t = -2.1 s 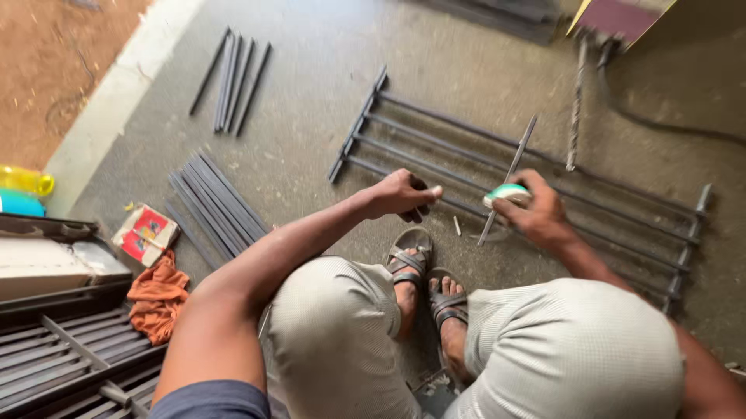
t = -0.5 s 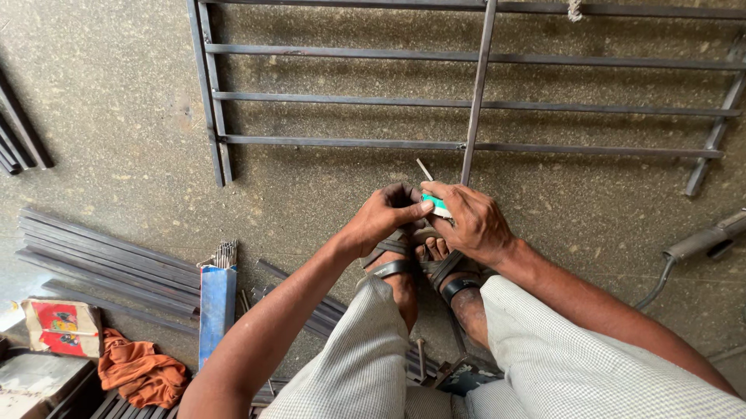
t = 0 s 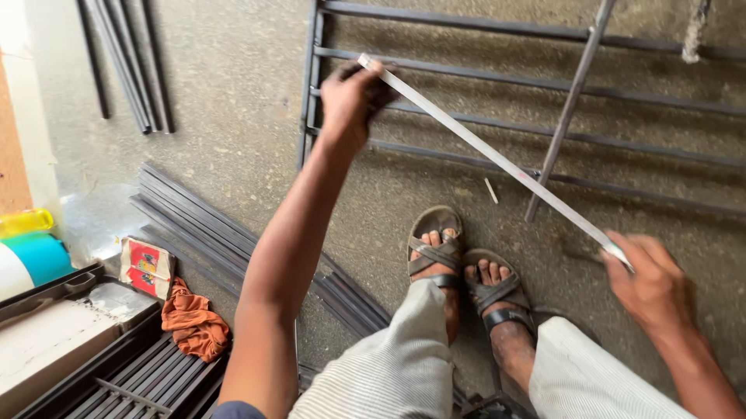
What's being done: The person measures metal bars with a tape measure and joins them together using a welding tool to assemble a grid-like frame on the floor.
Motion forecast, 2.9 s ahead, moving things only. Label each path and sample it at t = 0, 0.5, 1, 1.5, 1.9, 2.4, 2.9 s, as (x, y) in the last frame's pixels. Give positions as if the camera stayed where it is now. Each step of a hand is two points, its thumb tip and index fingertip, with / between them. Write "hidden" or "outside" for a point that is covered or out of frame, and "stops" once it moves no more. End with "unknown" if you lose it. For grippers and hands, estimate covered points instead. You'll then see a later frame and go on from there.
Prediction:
green and white tape measure: (618, 255) (573, 217) (575, 213) (576, 215) (573, 212) (582, 211) (597, 199)
left hand: (382, 70)/(384, 67) (377, 54)/(377, 57) (379, 52)/(378, 55) (380, 55)/(381, 58) (380, 56)/(380, 58) (390, 57)/(389, 59) (399, 55)/(397, 59)
right hand: (601, 256)/(608, 235) (563, 222)/(569, 204) (561, 215)/(570, 200) (561, 217)/(568, 202) (560, 215)/(568, 199) (568, 209)/(574, 195) (580, 200)/(587, 190)

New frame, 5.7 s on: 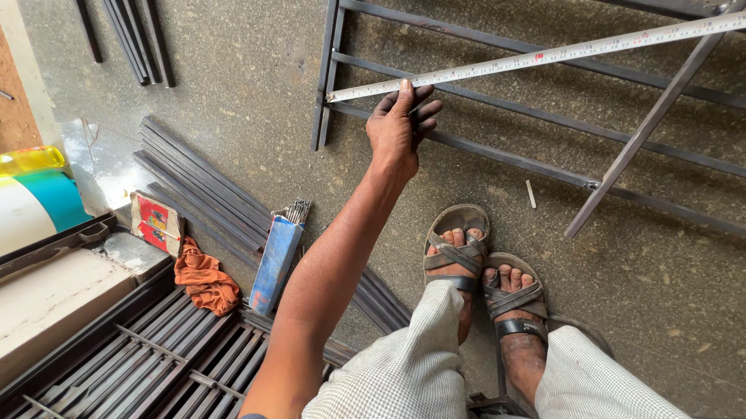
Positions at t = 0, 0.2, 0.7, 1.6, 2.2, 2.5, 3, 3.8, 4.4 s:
green and white tape measure: hidden outside outside outside outside outside outside (695, 296) (695, 296)
left hand: (404, 83)/(413, 88) (417, 80)/(423, 85) (441, 66)/(445, 73) (451, 53)/(453, 64) (451, 55)/(453, 65) (452, 55)/(455, 65) (517, 140)/(513, 133) (436, 145)/(436, 127) (426, 149)/(429, 129)

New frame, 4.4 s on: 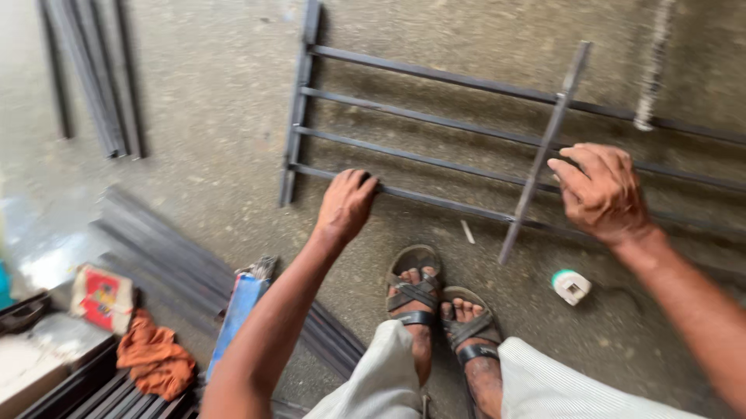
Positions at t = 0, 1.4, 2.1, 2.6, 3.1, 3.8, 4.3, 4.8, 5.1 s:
green and white tape measure: (571, 286) (509, 285) (526, 275) (520, 274) (520, 270) (523, 268) (533, 278) (541, 276) (544, 278)
left hand: (374, 194)/(375, 178) (486, 263)/(473, 261) (385, 97)/(384, 95) (382, 97)/(381, 95) (384, 98)/(382, 96) (391, 102)/(389, 101) (410, 117)/(405, 118) (417, 120)/(412, 121) (421, 122)/(416, 124)
right hand: (561, 182)/(555, 167) (497, 287)/(508, 260) (517, 275)/(523, 259) (509, 274)/(516, 256) (508, 270)/(515, 254) (511, 267)/(517, 252) (518, 281)/(525, 270) (522, 280)/(530, 270) (524, 281)/(531, 271)

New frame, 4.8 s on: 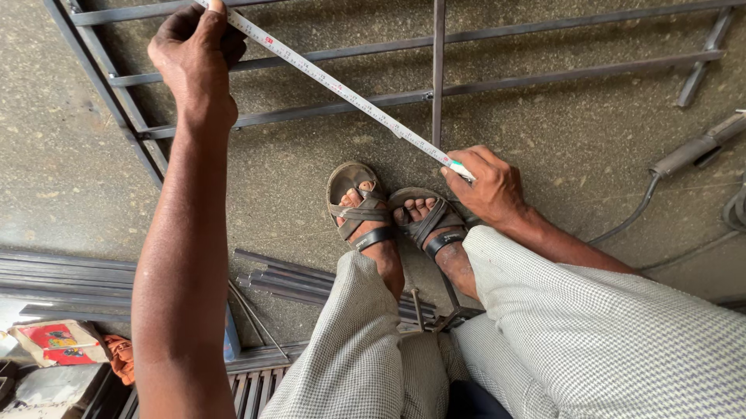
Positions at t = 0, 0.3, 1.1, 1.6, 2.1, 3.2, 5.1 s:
green and white tape measure: (460, 170) (464, 170) (473, 165) (465, 168) (470, 153) hidden outside
left hand: (214, 4)/(214, 7) (221, 4)/(223, 11) (239, 5)/(236, 8) (220, 3)/(222, 8) (249, 45)/(250, 41) (120, 95)/(145, 94) (123, 57)/(139, 59)
right hand: (448, 173)/(454, 157) (451, 173)/(456, 158) (457, 170)/(462, 155) (451, 171)/(456, 155) (457, 156)/(459, 130) unknown

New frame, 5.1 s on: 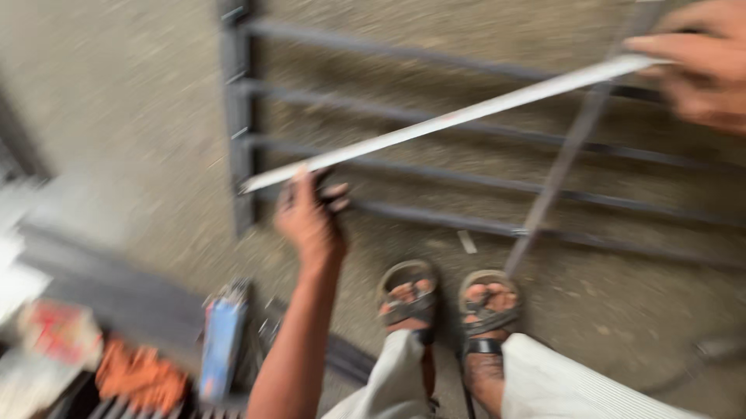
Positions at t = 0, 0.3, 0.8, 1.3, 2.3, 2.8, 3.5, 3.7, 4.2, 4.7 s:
green and white tape measure: (664, 64) (650, 87) (642, 91) (640, 96) (639, 94) (638, 93) (611, 242) (582, 272) (583, 283) (583, 283)
left hand: (300, 171)/(308, 169) (327, 158)/(336, 159) (339, 149)/(350, 151) (345, 146)/(357, 150) (345, 147)/(356, 150) (347, 147)/(357, 149) (460, 215)/(437, 181) (449, 221)/(441, 194) (392, 219)/(369, 223) (348, 231)/(356, 249)
right hand: (651, 76)/(655, 51) (695, 58)/(696, 44) (733, 50)/(732, 34) outside outside outside/(745, 35) (663, 221)/(648, 205) (619, 251)/(616, 239) (511, 168)/(519, 136) (440, 67)/(460, 85)

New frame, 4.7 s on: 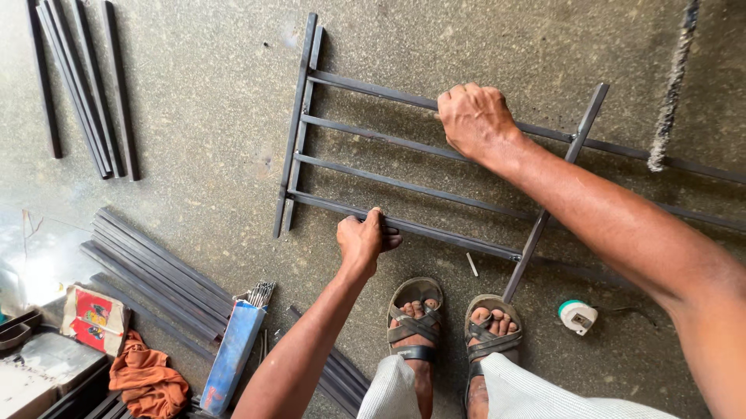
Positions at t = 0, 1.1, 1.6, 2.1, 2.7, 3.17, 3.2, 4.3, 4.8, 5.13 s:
small rectangular metal bar frame: (422, 165) outside outside outside (445, 116) (426, 187) (425, 188) (408, 185) (426, 183) (439, 188)
right hand: (446, 96)/(458, 108) outside outside outside (551, 35)/(550, 25) (438, 132)/(443, 124) (436, 132)/(443, 125) (452, 129)/(459, 134) (480, 115)/(481, 127) (536, 160)/(543, 137)

